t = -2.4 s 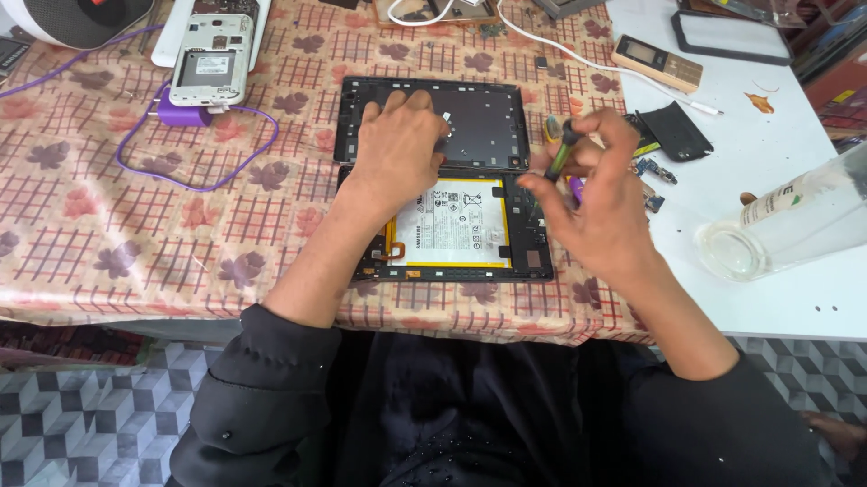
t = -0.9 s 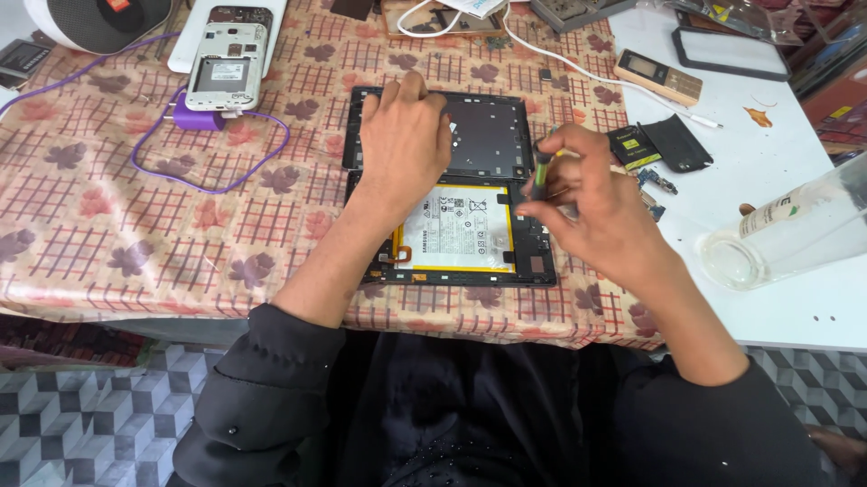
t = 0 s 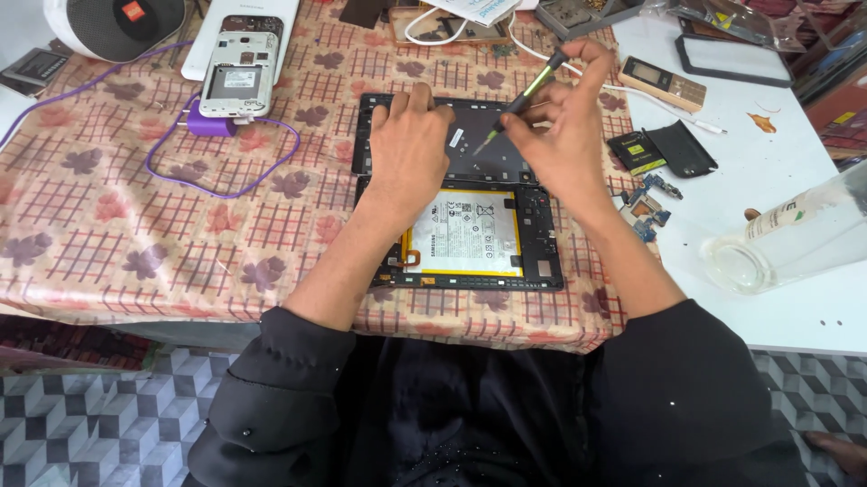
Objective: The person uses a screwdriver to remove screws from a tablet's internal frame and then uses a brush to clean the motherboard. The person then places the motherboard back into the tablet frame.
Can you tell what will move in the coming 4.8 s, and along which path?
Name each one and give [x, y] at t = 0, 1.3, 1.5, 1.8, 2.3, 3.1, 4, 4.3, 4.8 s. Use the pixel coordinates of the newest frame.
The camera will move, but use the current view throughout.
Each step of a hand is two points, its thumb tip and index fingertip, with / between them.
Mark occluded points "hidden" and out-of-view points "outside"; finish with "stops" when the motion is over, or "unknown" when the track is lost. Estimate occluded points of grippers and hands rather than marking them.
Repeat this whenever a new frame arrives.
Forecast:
green and black screwdriver: [523, 99] [517, 108] [571, 103] [609, 182] [591, 200] [589, 202] [588, 206] [586, 207] [573, 207]
left hand: [426, 145]/[447, 124] [428, 150]/[442, 139] [459, 141]/[463, 133] [516, 183]/[520, 175] [507, 224]/[520, 221] [506, 227]/[519, 221] [502, 254]/[510, 251] [501, 254]/[516, 243] [498, 182]/[497, 179]
right hand: [513, 120]/[567, 54] [510, 119]/[564, 70] [561, 116]/[628, 66] [602, 183]/[676, 144] [583, 208]/[649, 162] [579, 211]/[642, 167] [579, 212]/[649, 172] [578, 215]/[649, 171] [572, 225]/[621, 178]

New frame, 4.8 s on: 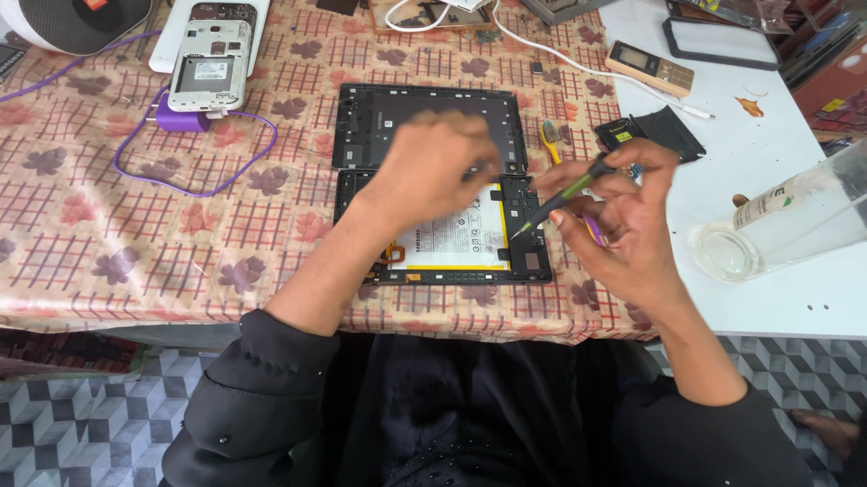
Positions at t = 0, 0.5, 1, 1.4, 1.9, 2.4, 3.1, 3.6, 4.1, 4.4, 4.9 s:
green and black screwdriver: [562, 198] [544, 189] [557, 190] [549, 187] [541, 164] [472, 100] [479, 93] [621, 193] [588, 220] [579, 224] [571, 220]
left hand: [486, 173]/[485, 170] [443, 118]/[434, 119] [439, 124]/[427, 129] [416, 145]/[422, 127] [414, 149]/[423, 129] [395, 137]/[399, 116] [407, 122]/[407, 105] [494, 206]/[516, 209] [500, 258]/[510, 248] [508, 262]/[509, 248] [506, 265]/[507, 247]
right hand: [561, 216]/[609, 167] [533, 189]/[571, 147] [534, 191]/[591, 145] [540, 200]/[578, 150] [537, 178]/[574, 113] [465, 115]/[508, 44] [468, 111]/[520, 38] [602, 198]/[682, 153] [571, 230]/[646, 179] [564, 234]/[635, 182] [558, 229]/[628, 175]

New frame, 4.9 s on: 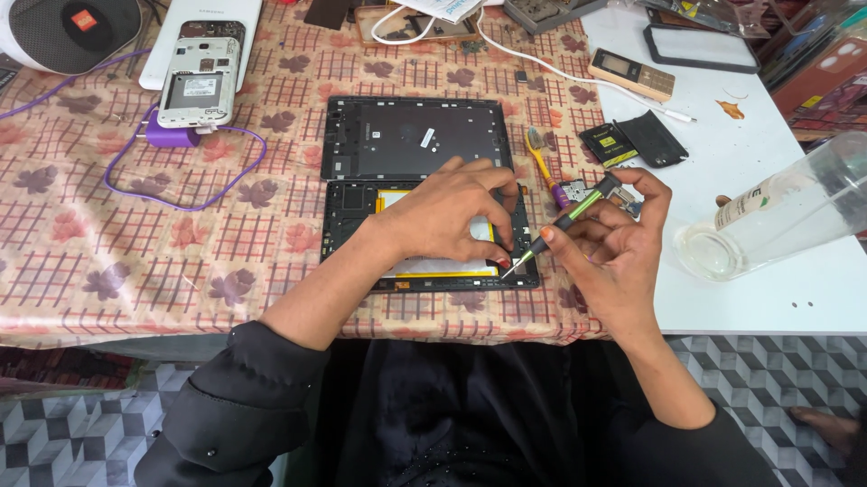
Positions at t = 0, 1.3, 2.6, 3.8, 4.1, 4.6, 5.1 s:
green and black screwdriver: [561, 225] [579, 264] [592, 266] [592, 265] [587, 265] [561, 258] [554, 251]
left hand: [498, 270]/[499, 252] [501, 271]/[501, 253] [503, 282]/[508, 266] [498, 284]/[504, 269] [492, 263]/[509, 261] stops
right hand: [548, 233]/[614, 178] [566, 276]/[634, 250] [570, 270]/[614, 272] [568, 268]/[632, 252] [565, 273]/[637, 246] [546, 275]/[607, 235] [545, 269]/[599, 224]

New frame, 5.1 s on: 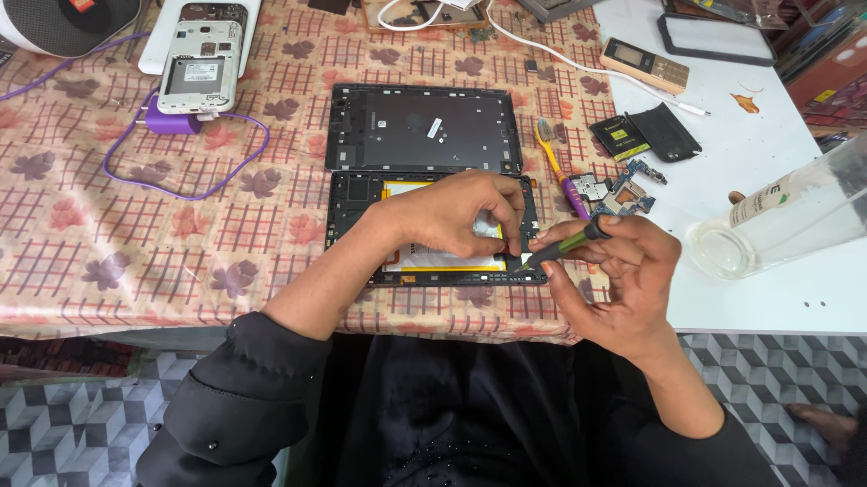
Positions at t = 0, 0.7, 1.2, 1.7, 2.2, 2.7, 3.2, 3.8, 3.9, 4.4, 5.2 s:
green and black screwdriver: [561, 246] [536, 234] [544, 226] [557, 223] [550, 227] [546, 180] [526, 101] [541, 98] [570, 103] [625, 221] [605, 228]
left hand: [498, 256]/[517, 255] [442, 112]/[449, 102] [404, 81]/[407, 69] [406, 134]/[391, 132] [403, 118]/[392, 120] [396, 139]/[390, 131] [408, 142]/[404, 135] [455, 156]/[466, 151] [477, 170]/[488, 167] [495, 257]/[527, 266] [500, 258]/[522, 267]
right hand: [551, 264]/[609, 220] [530, 255]/[556, 204] [540, 260]/[576, 208] [537, 244]/[604, 183] [546, 252]/[592, 198] [545, 205]/[589, 134] [513, 120]/[560, 52] [523, 125]/[583, 52] [553, 129]/[625, 60] [603, 236]/[688, 186] [590, 246]/[662, 189]

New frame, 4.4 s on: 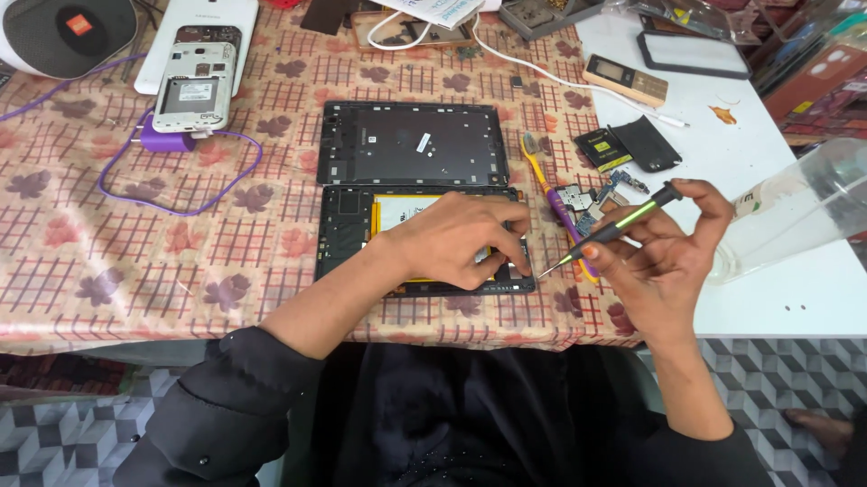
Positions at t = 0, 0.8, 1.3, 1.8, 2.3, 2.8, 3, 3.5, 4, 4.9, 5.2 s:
green and black screwdriver: [612, 230] [594, 237] [594, 238] [596, 239] [599, 240] [600, 244] [602, 244] [604, 240] [606, 241] [601, 246] [598, 245]
left hand: [487, 267]/[518, 275] [492, 268]/[513, 276] [490, 269]/[513, 277] [490, 268]/[512, 276] [502, 301]/[519, 282] [513, 294]/[519, 281] [513, 294]/[519, 279] [520, 292]/[515, 277] [521, 291]/[515, 275] [488, 267]/[520, 274] [489, 269]/[520, 276]
right hand: [592, 245]/[672, 195] [579, 255]/[647, 198] [577, 257]/[647, 200] [580, 257]/[648, 201] [583, 257]/[657, 203] [587, 261]/[665, 214] [587, 261]/[664, 210] [587, 257]/[668, 212] [592, 257]/[674, 213] [587, 263]/[664, 214] [584, 263]/[660, 211]

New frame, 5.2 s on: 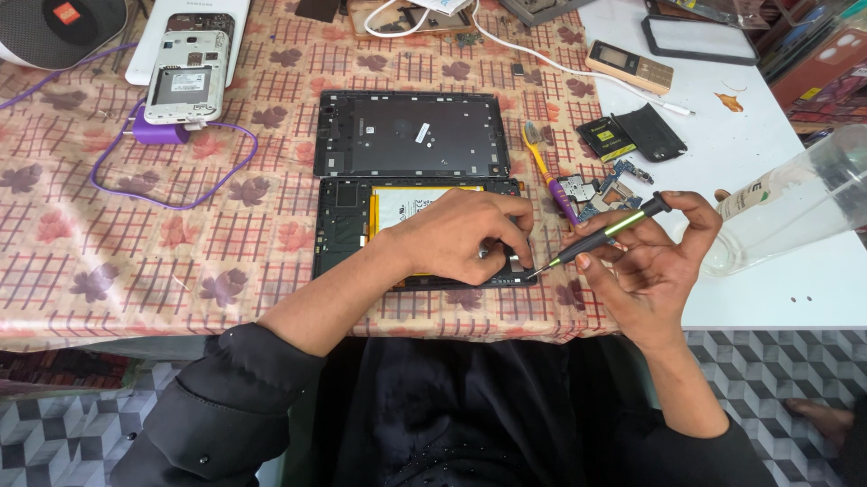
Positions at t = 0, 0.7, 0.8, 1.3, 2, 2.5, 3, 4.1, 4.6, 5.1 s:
green and black screwdriver: [600, 237] [600, 238] [600, 238] [562, 249] [563, 236] [547, 243] [582, 235] [735, 304] [706, 300] [697, 298]
open tablet with yellow-edged battery: [424, 234] [424, 234] [424, 234] [424, 234] [424, 234] [424, 234] [424, 234] [389, 276] [331, 267] [323, 258]
left hand: [490, 262]/[521, 269] [491, 262]/[521, 270] [491, 262]/[521, 270] [498, 245]/[521, 241] [493, 210]/[503, 204] [491, 219]/[500, 215] [496, 227]/[503, 222] [416, 388]/[415, 378] [285, 375]/[299, 354] [214, 311]/[203, 262]
right hand: [586, 255]/[663, 201] [586, 256]/[661, 204] [586, 256]/[660, 203] [570, 262]/[592, 219] [544, 251]/[608, 205] [537, 267]/[559, 227] [548, 245]/[617, 201] [724, 307]/[779, 303] [687, 300]/[683, 296] [676, 297]/[769, 283]

